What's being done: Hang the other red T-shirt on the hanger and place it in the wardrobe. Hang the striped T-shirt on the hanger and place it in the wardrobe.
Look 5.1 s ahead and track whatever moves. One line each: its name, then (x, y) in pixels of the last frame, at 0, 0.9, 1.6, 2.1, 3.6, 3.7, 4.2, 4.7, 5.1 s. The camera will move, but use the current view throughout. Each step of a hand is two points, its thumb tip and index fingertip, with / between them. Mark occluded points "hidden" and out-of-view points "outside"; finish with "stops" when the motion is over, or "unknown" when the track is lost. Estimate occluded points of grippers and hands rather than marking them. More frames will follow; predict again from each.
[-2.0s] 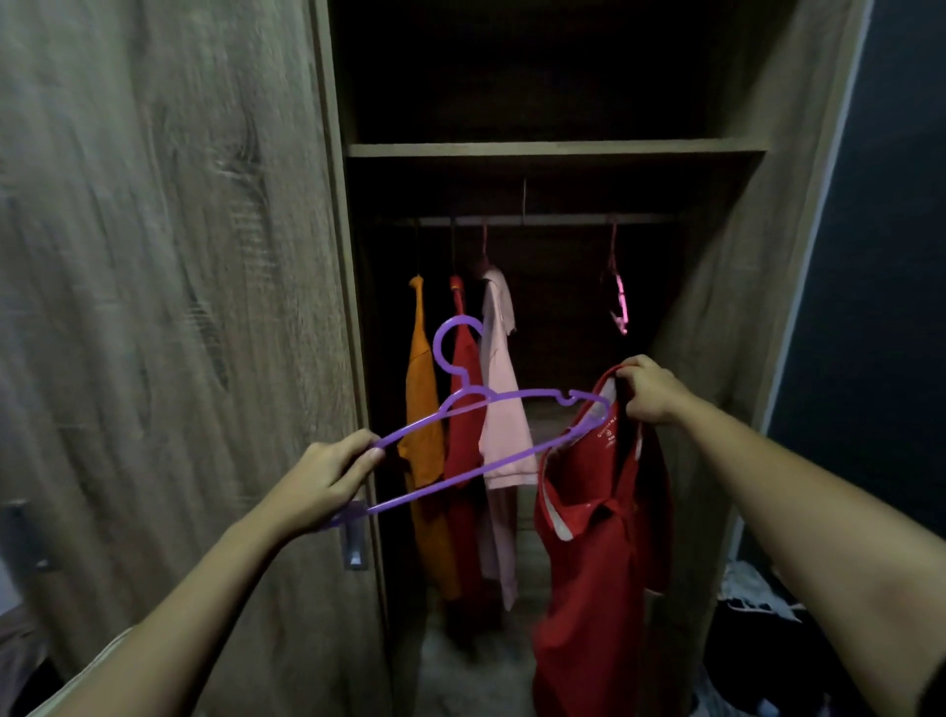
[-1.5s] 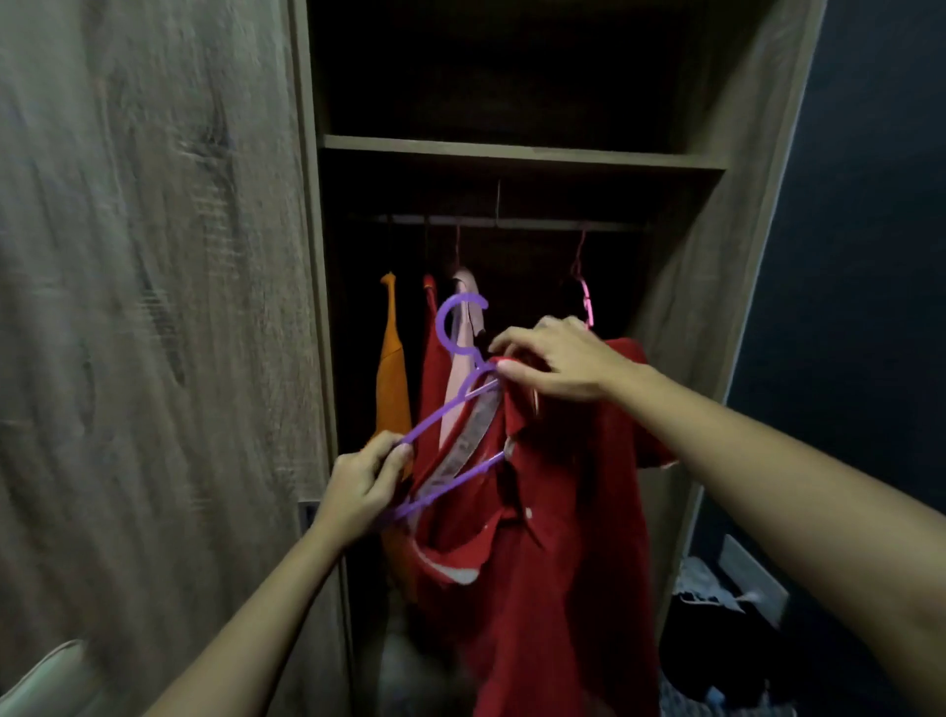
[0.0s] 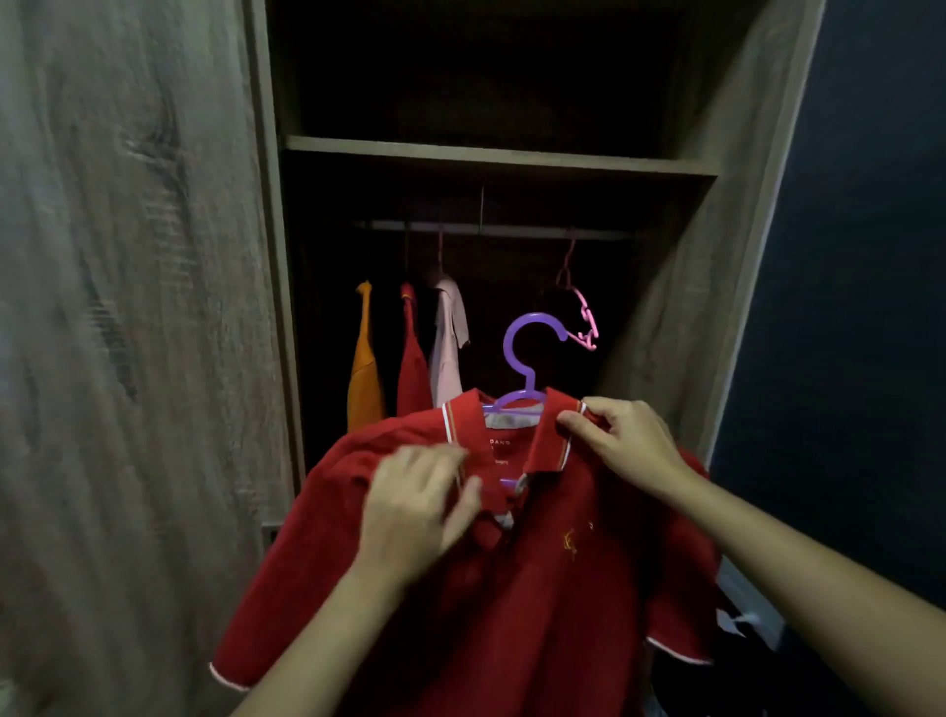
red polo shirt with white trim: (495, 584) (501, 574) (498, 610) (505, 620) (541, 376) (536, 365) (519, 366) (511, 398) (511, 398)
purple plastic hanger: (517, 409) (471, 389) (485, 425) (497, 430) (533, 249) (523, 227) (511, 232) hidden hidden
left hand: (473, 468)/(456, 433) (385, 406)/(398, 412) (380, 441)/(393, 439) (347, 499)/(370, 460) (458, 334)/(447, 297) (460, 330)/(451, 292) (469, 324)/(456, 289) (428, 346)/(413, 330) (122, 502)/(98, 487)
right hand: (561, 411)/(574, 421) (668, 399)/(645, 380) (567, 419)/(566, 420) (574, 426)/(568, 425) (523, 276)/(524, 269) (519, 263)/(518, 260) (506, 280)/(501, 285) (454, 298)/(442, 276) (219, 489)/(208, 473)

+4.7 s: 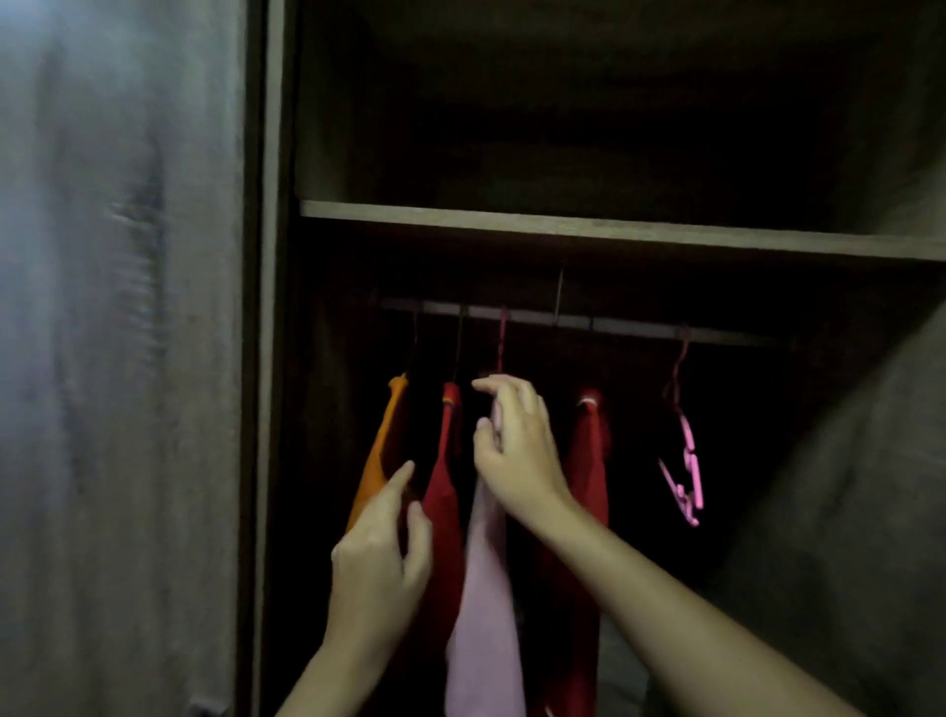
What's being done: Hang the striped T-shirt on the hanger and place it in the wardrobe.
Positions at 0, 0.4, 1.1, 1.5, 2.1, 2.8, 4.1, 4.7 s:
left hand: (425, 503)/(417, 465) outside outside outside outside outside outside outside
right hand: (484, 424)/(474, 388) outside/(42, 673) outside outside outside outside outside outside

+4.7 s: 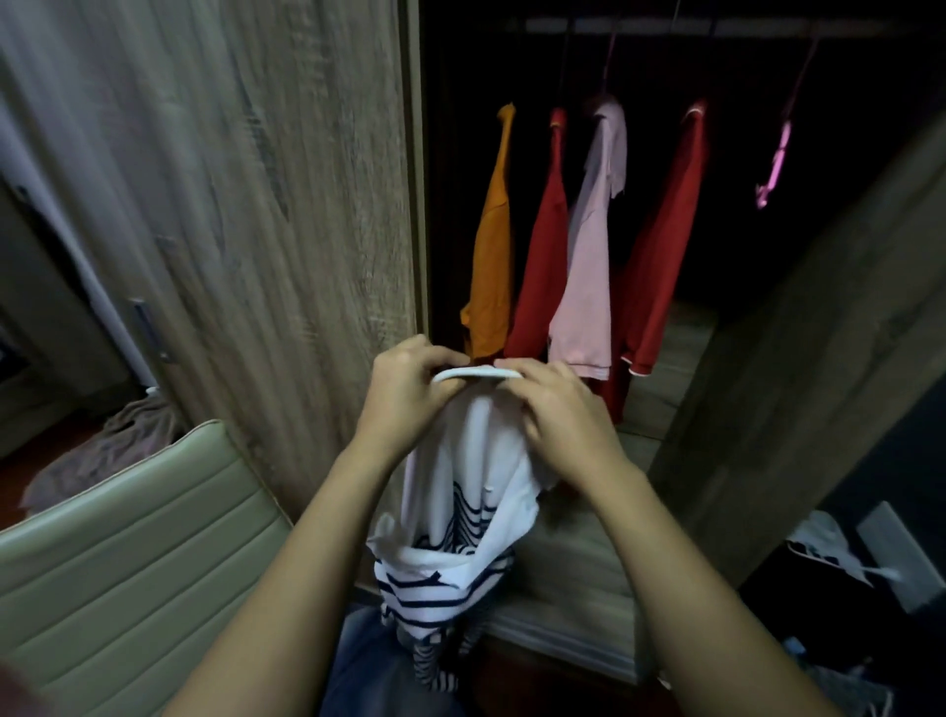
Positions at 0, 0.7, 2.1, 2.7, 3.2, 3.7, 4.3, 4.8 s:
striped white polo shirt: (455, 517) (515, 526) (743, 447) (874, 391) (858, 333) (829, 377) (725, 472) (637, 482)
pink plastic hanger: (778, 155) (778, 155) (778, 155) (778, 155) (789, 155) (781, 143) (583, 243) (603, 319)
left hand: (472, 374)/(470, 358) (396, 369)/(414, 369) (628, 169)/(613, 229) (815, 123)/(771, 109) (814, 135)/(778, 136) (795, 134)/(777, 118) (501, 250)/(519, 244) (536, 325)/(557, 318)
right hand: (527, 397)/(496, 385) (668, 411)/(635, 408) (916, 242)/(842, 230) outside/(886, 212) outside/(889, 210) (915, 248)/(863, 231) (840, 299)/(814, 274) (677, 275)/(634, 240)

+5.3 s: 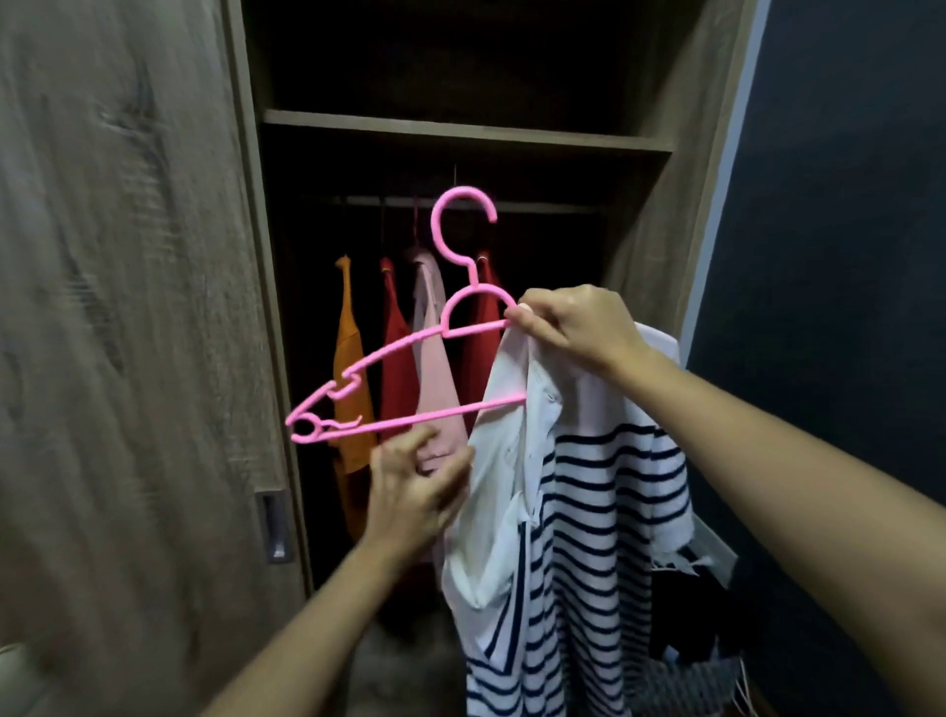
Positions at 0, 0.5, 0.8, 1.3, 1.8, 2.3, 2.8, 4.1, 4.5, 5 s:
striped white polo shirt: (562, 517) (614, 531) (580, 523) (589, 500) (560, 477) (533, 489) (549, 474) (519, 521) (491, 520) (586, 504)
pink plastic hanger: (473, 340) (606, 372) (591, 375) (617, 334) (550, 301) (551, 323) (569, 284) (528, 334) (527, 355) (585, 323)
left hand: (468, 470)/(466, 442) (438, 465)/(460, 453) (493, 387)/(495, 378) (509, 341)/(497, 344) (452, 326)/(451, 329) (454, 338)/(452, 344) (392, 408)/(385, 396) (467, 342)/(454, 337) (485, 371)/(473, 366) (516, 351)/(511, 332)
right hand: (513, 310)/(532, 319) (641, 349)/(639, 356) (613, 359)/(619, 368) (665, 315)/(641, 334) (709, 339)/(714, 364) (640, 338)/(644, 361) (679, 287)/(672, 316) (595, 337)/(600, 312) (517, 330)/(520, 355) (567, 334)/(571, 329)

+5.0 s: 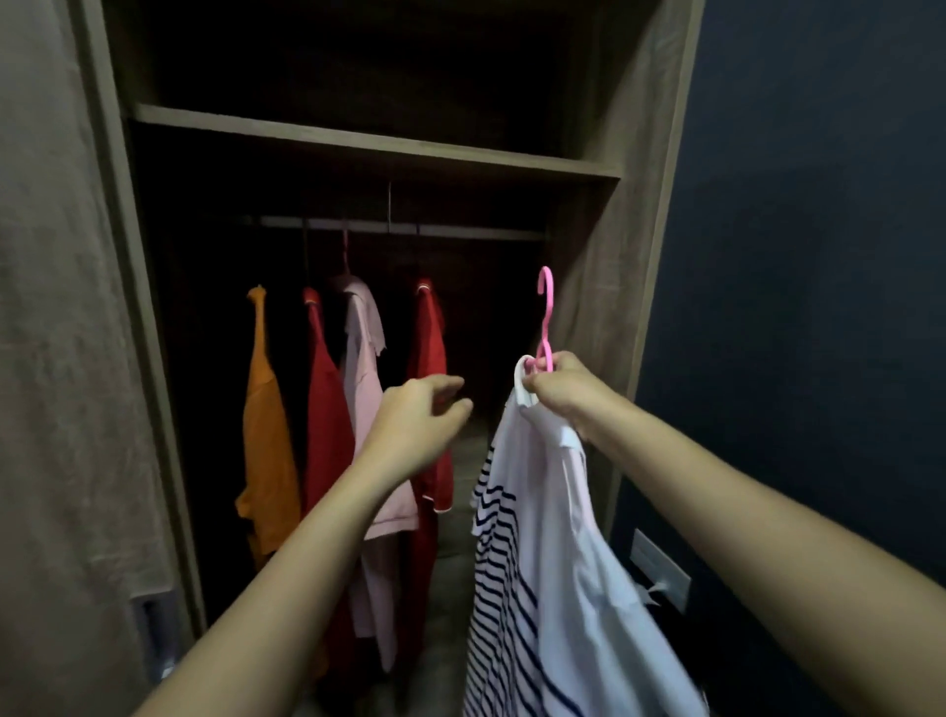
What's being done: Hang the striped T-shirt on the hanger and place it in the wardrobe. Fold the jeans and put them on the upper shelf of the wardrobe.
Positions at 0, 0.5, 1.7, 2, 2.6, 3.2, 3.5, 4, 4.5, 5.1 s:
striped white polo shirt: (554, 569) (550, 347) (634, 489) stops
pink plastic hanger: (545, 362) (512, 283) (494, 262) stops
left hand: (469, 399)/(460, 375) (457, 322)/(447, 280) (408, 346)/(389, 321) (289, 495)/(266, 467) outside unknown
right hand: (525, 374)/(527, 367) (520, 280)/(511, 295) (461, 296)/(455, 279) (364, 442)/(343, 411) outside outside outside outside outside (176, 588)/(180, 576)

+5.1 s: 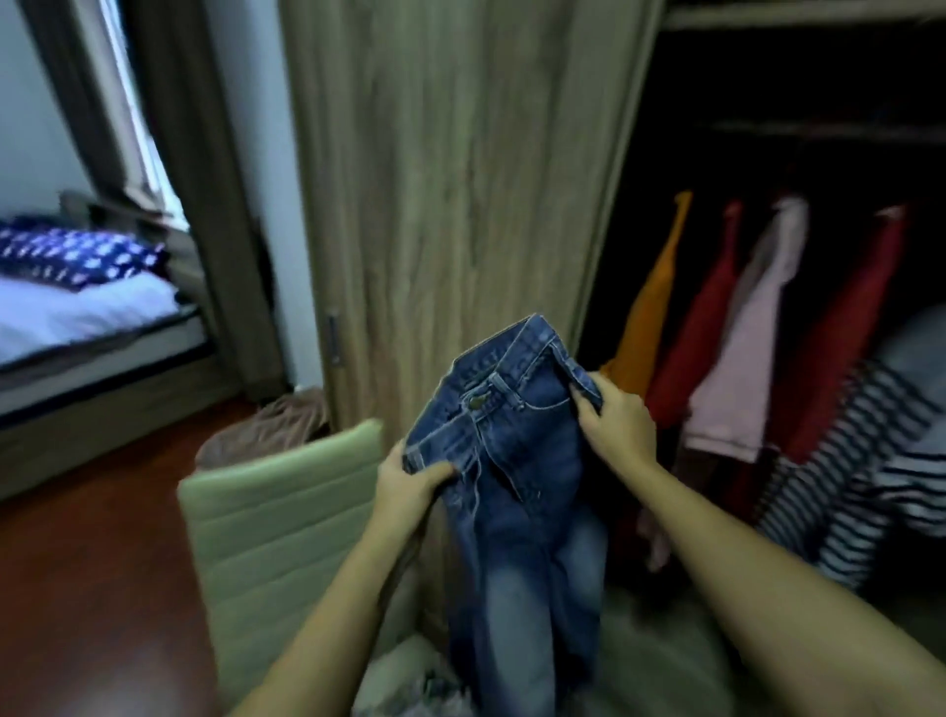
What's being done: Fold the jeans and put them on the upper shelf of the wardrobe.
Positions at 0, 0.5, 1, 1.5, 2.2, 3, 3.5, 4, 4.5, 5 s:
blue jeans: (520, 517) (783, 309) outside (888, 362) outside (870, 382) (797, 359) (821, 473) (786, 543) (875, 478)
left hand: (473, 459)/(450, 428) (600, 53)/outside outside/(662, 5) (786, 25)/(763, 69) outside outside unknown
right hand: (589, 376)/(589, 372) outside outside outside outside outside (895, 419)/(907, 398) (932, 314)/(917, 312) outside outside

